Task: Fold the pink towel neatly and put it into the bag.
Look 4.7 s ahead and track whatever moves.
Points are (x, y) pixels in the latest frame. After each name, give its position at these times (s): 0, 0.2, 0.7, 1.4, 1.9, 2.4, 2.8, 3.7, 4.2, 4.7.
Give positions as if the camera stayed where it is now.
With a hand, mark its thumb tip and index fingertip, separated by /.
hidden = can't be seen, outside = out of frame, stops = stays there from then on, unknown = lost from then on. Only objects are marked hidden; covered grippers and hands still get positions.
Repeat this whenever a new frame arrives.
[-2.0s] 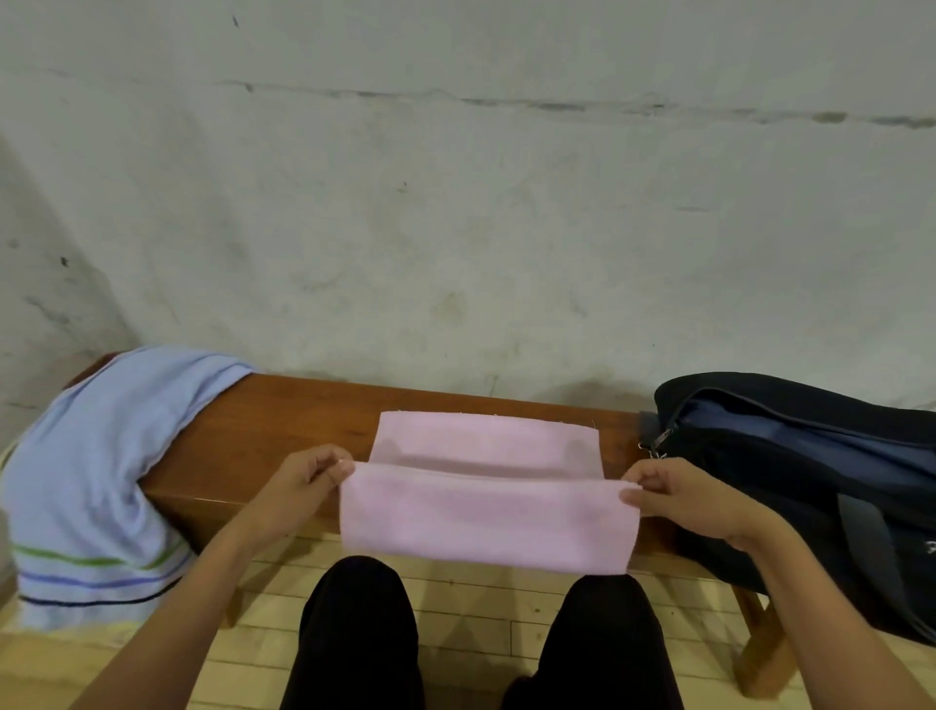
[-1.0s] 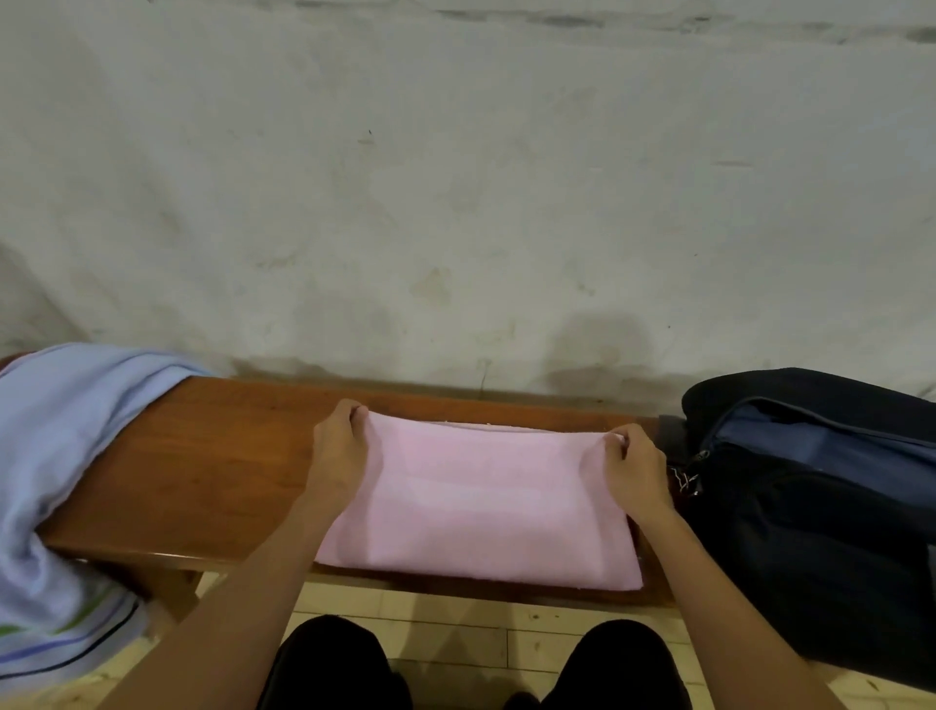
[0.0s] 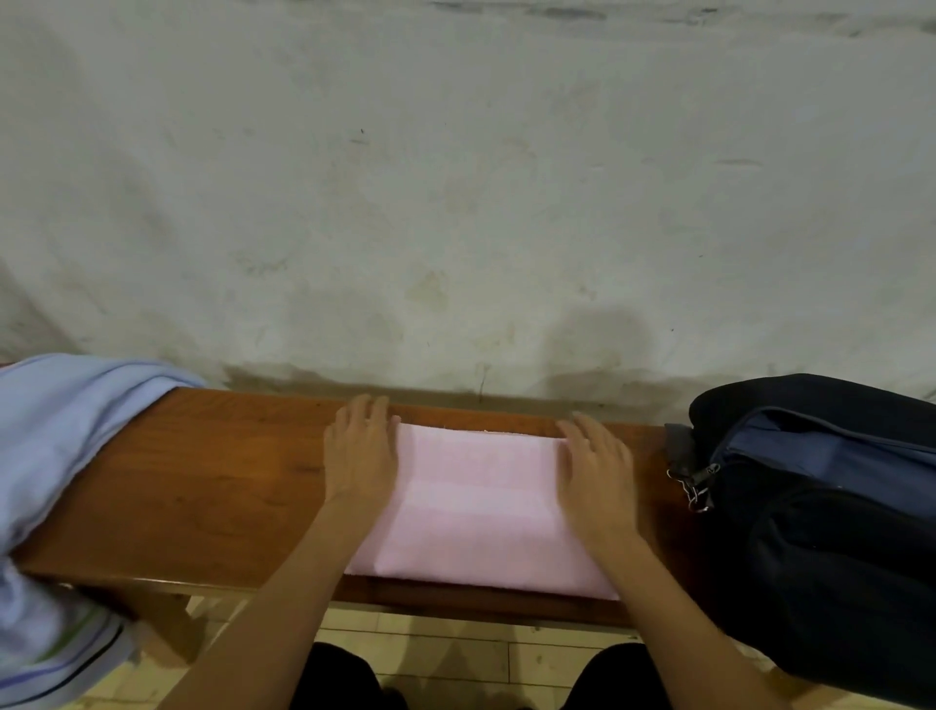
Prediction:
left hand: (387, 424)/(381, 408) (495, 475)/(487, 430) (430, 471)/(417, 424) (365, 421)/(357, 410) (364, 427)/(367, 419) (357, 416)/(364, 421) (349, 419)/(358, 430) (358, 432)/(364, 406) (438, 472)/(425, 426) (476, 490)/(472, 441)
right hand: (569, 452)/(564, 423) (475, 484)/(481, 444) (540, 481)/(551, 433) (538, 475)/(543, 430) (591, 456)/(612, 421) (596, 448)/(596, 445) (608, 444)/(601, 445) (600, 453)/(592, 426) (511, 483)/(516, 435) (489, 493)/(487, 439)

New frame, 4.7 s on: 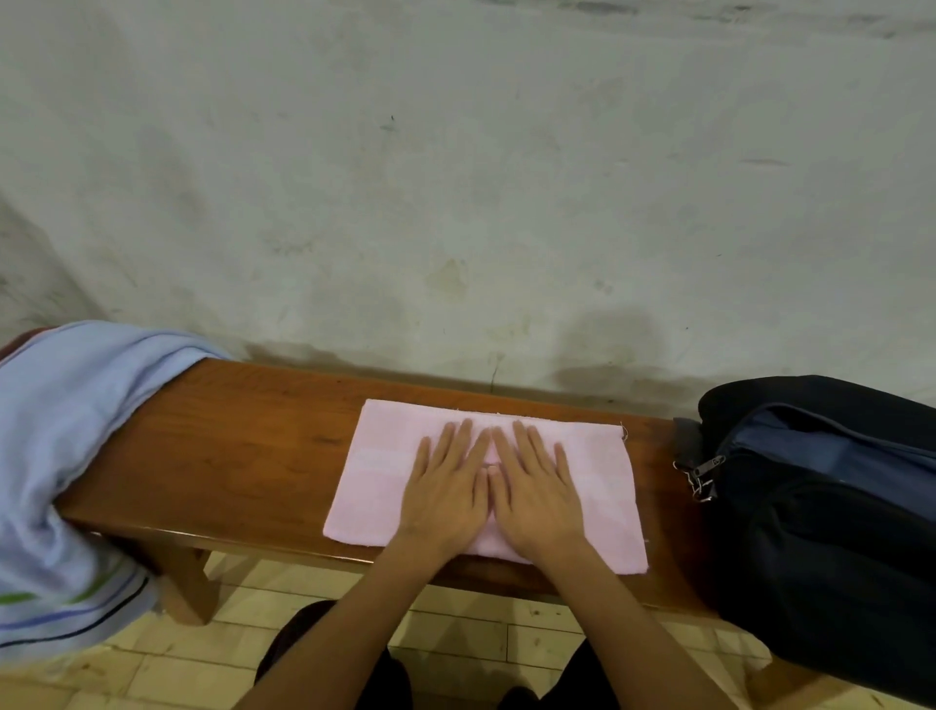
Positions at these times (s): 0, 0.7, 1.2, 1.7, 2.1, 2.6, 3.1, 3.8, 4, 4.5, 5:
pink towel: (488, 483) (488, 483) (476, 493) (442, 486) (424, 476) (439, 473) (486, 496) (473, 482) (469, 481) (493, 487) (494, 491)
left hand: (486, 467)/(484, 422) (379, 485)/(356, 448) (381, 465)/(367, 420) (342, 438)/(334, 388) (359, 421)/(349, 360) (420, 419)/(407, 361) (488, 452)/(489, 383) (556, 478)/(555, 438) (529, 472)/(535, 443) (483, 490)/(450, 431) (485, 496)/(450, 439)
right hand: (499, 470)/(498, 421) (517, 486)/(528, 435) (509, 495)/(523, 441) (445, 525)/(486, 432) (423, 502)/(462, 429) (411, 514)/(459, 425) (520, 466)/(537, 425) (529, 505)/(554, 443) (539, 499)/(555, 445) (529, 494)/(553, 481) (533, 492)/(544, 491)

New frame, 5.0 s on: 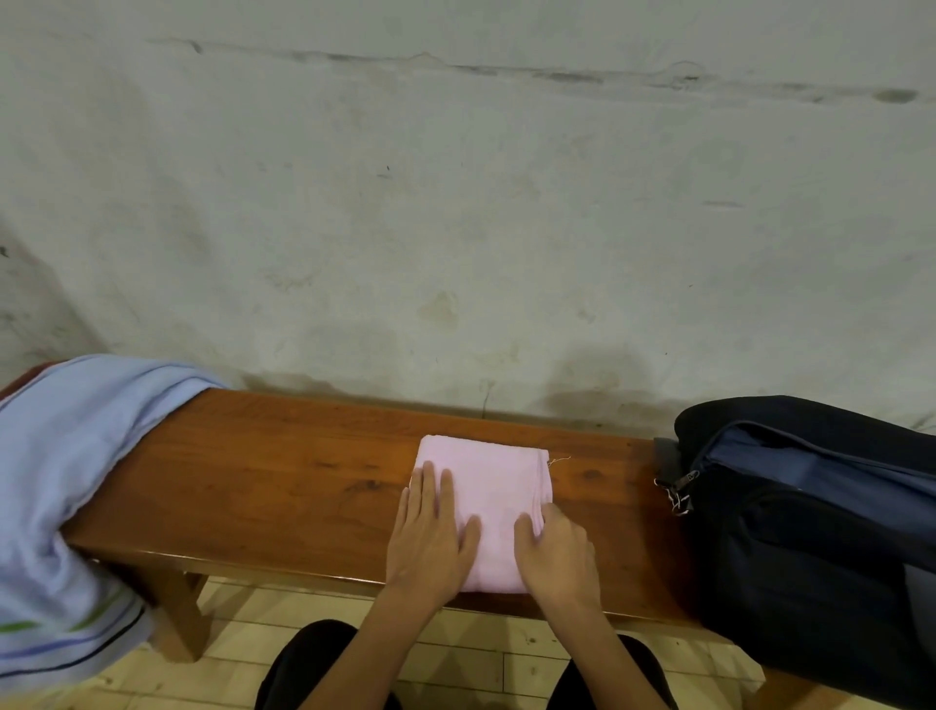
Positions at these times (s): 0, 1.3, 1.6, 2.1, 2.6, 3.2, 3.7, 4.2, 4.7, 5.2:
pink towel: (486, 509) (484, 514) (485, 524) (480, 544) (490, 555) (500, 553) (496, 534) (515, 515) (518, 505) (522, 516)
left hand: (477, 513)/(443, 460) (436, 596)/(447, 551) (461, 607)/(448, 580) (493, 472)/(507, 443) (485, 481)/(478, 472) (472, 464)/(483, 448) (491, 531)/(487, 501) (491, 472)/(496, 431) (512, 495)/(494, 447) (490, 522)/(466, 477)
right hand: (522, 509)/(533, 509) (529, 538)/(542, 500) (535, 532)/(542, 493) (515, 515)/(512, 483) (535, 483)/(550, 489) (572, 518)/(564, 464) (486, 560)/(514, 506) (528, 518)/(580, 495) (522, 502)/(554, 467) (545, 511)/(588, 509)

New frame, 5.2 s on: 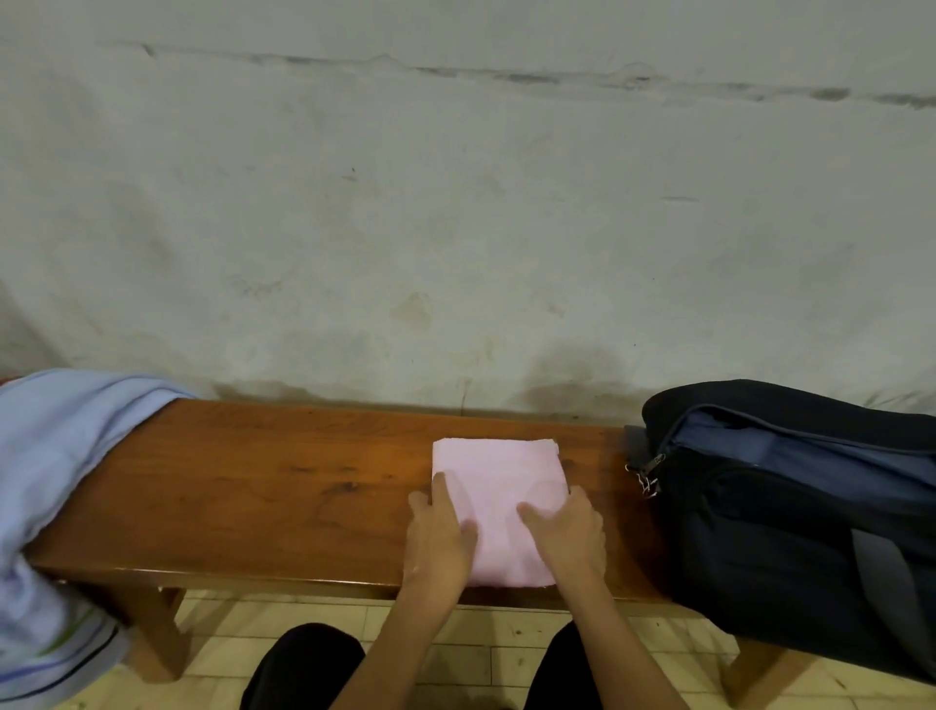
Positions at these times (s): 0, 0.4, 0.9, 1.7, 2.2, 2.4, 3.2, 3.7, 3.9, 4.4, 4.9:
pink towel: (499, 508) (497, 519) (503, 511) (810, 425) (849, 450) (833, 466) (830, 488) (832, 489) (836, 493) (836, 495) (843, 501)
black duffel bag: (801, 515) (801, 515) (801, 515) (801, 515) (801, 515) (801, 515) (801, 515) (801, 515) (801, 515) (841, 556) (845, 562)
left hand: (468, 516)/(443, 474) (452, 510)/(445, 468) (461, 500)/(460, 453) (774, 403)/(745, 346) (837, 456)/(803, 398) (827, 484)/(791, 425) (838, 529)/(788, 483) (853, 544)/(783, 457) (835, 555)/(788, 467) (846, 579)/(811, 505) (871, 610)/(833, 499)
right hand: (521, 502)/(563, 497) (523, 493)/(524, 512) (552, 500)/(550, 454) (859, 415)/(838, 384) (882, 454)/(865, 423) (866, 489)/(854, 457) (851, 492)/(860, 472) (857, 492)/(865, 476) (850, 514)/(863, 480) (855, 526)/(877, 496) (871, 533)/(891, 495)

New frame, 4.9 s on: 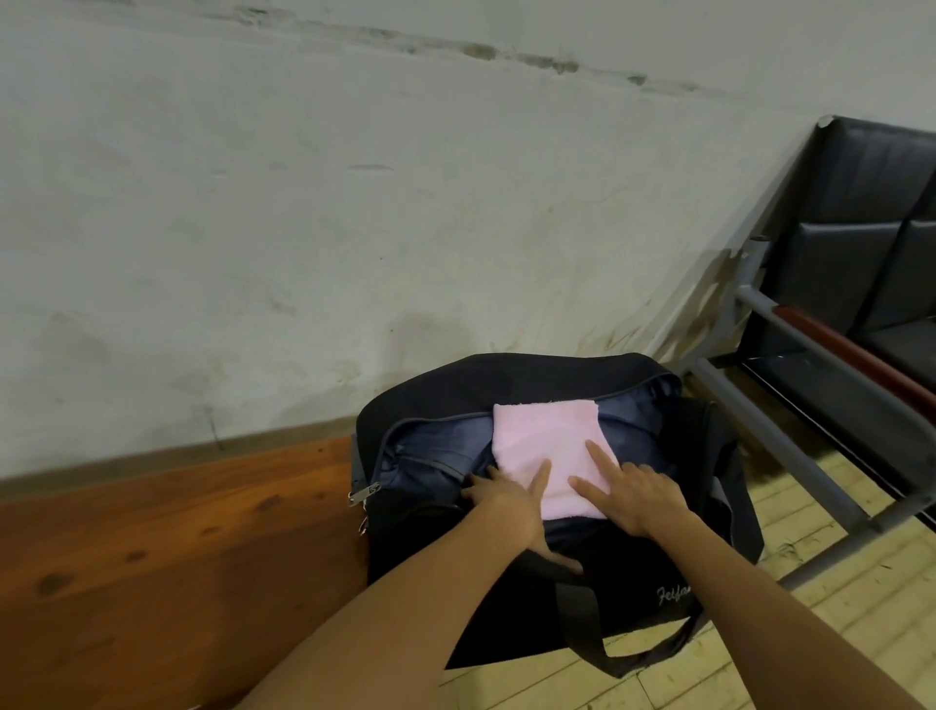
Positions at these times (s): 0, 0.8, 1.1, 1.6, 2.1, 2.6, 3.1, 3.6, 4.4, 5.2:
black duffel bag: (559, 515) (553, 507) (553, 507) (553, 507) (553, 507) (553, 507) (545, 498) (545, 512) stops
left hand: (569, 563)/(544, 457) (533, 490)/(495, 402) (535, 491)/(495, 409) (535, 490)/(501, 397) (536, 493)/(505, 401) (540, 485)/(499, 406) (639, 593)/(581, 540) (614, 616)/(604, 594) (619, 606)/(619, 603) (569, 481)/(541, 479)
right hand: (576, 480)/(593, 437) (554, 424)/(570, 406) (551, 419)/(575, 410) (542, 423)/(574, 391) (582, 405)/(586, 395) (569, 435)/(588, 410) (588, 510)/(591, 438) (572, 493)/(572, 445) (569, 506)/(572, 445) (547, 512)/(552, 506)

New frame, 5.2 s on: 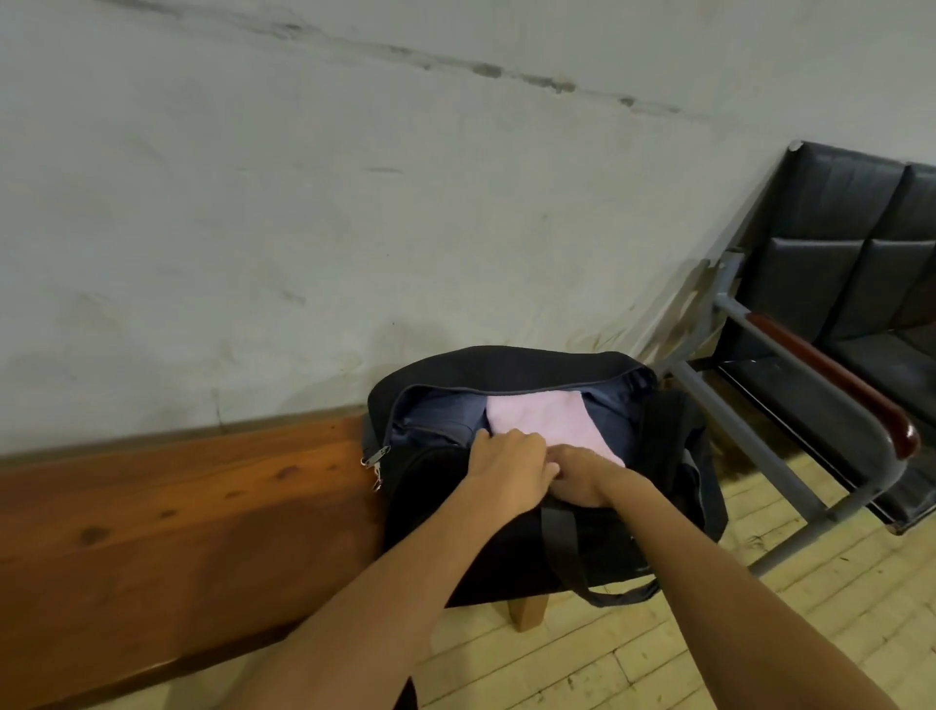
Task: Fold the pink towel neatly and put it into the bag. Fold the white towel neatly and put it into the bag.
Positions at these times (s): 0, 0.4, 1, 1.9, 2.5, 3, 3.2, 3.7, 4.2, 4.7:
black duffel bag: (541, 480) (508, 506) hidden hidden hidden hidden hidden hidden hidden hidden
left hand: (558, 453)/(533, 452) (474, 416)/(465, 443) (44, 403)/(66, 447) outside outside outside outside outside outside outside
right hand: (537, 486)/(541, 482) (514, 444)/(517, 460) (57, 402)/(54, 475) outside outside outside outside outside (128, 486)/(140, 481) (112, 574)/(86, 511)

